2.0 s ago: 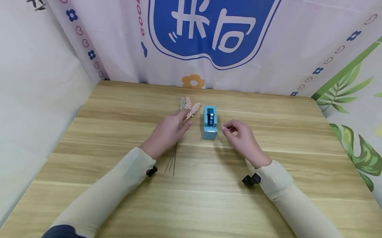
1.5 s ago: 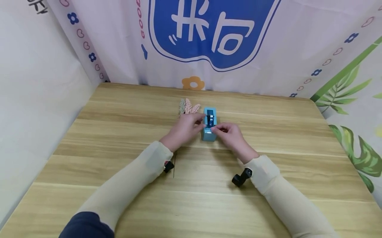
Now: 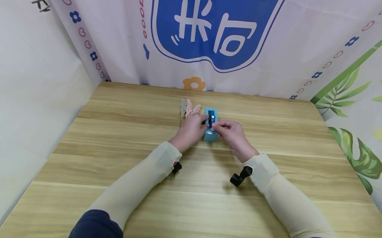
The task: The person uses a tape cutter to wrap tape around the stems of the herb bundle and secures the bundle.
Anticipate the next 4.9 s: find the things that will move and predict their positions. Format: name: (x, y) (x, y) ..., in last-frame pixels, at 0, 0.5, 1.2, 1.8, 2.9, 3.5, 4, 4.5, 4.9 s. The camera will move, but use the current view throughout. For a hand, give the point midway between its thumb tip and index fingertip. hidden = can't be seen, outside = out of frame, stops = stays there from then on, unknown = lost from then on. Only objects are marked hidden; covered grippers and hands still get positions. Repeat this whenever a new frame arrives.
bundle of pink and green herb sprigs: (188, 110) (188, 110) (188, 110) (188, 110) (188, 110) (188, 110) (188, 110) (188, 110) (187, 124)
left hand: (204, 121) (204, 121) (204, 121) (204, 121) (204, 121) (204, 120) (189, 124) (174, 138) (173, 138)
right hand: (207, 125) (208, 129) (207, 139) (207, 147) (207, 159) (208, 165) (211, 165) stops

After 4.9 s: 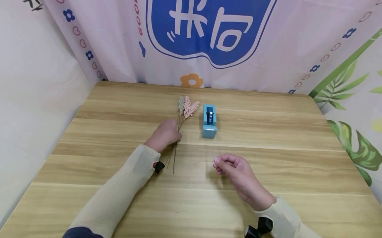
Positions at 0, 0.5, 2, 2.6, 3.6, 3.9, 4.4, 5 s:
bundle of pink and green herb sprigs: (182, 119) (181, 117) (181, 138) (202, 159) (237, 148) stops
left hand: (171, 136) (170, 135) (144, 145) (159, 151) (202, 146) (206, 148) stops
right hand: (210, 162) (208, 162) (213, 152) (213, 149) (208, 155) (208, 155) (207, 156) (207, 151)

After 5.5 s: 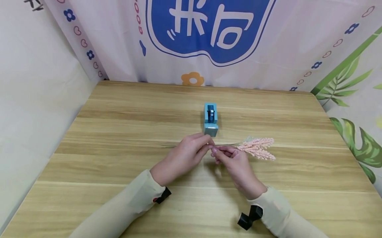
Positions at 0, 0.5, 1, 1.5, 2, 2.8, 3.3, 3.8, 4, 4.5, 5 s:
bundle of pink and green herb sprigs: (238, 145) (236, 145) (236, 145) (251, 147) (251, 148) (252, 145) (254, 148) (257, 153) (259, 154) (255, 149) (257, 152)
right hand: (208, 150) (206, 152) (205, 162) (210, 146) (208, 147) (209, 148) (211, 149) (212, 152) stops

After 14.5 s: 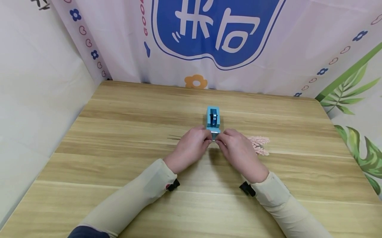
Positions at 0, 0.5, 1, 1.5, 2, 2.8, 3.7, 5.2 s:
bundle of pink and green herb sprigs: (253, 144) (253, 143) (253, 142) (250, 139) (248, 140) (247, 138) (246, 136) (251, 140)
left hand: (206, 142) (206, 141) (206, 140) (207, 140) (208, 139) (206, 131) (207, 125) (207, 140)

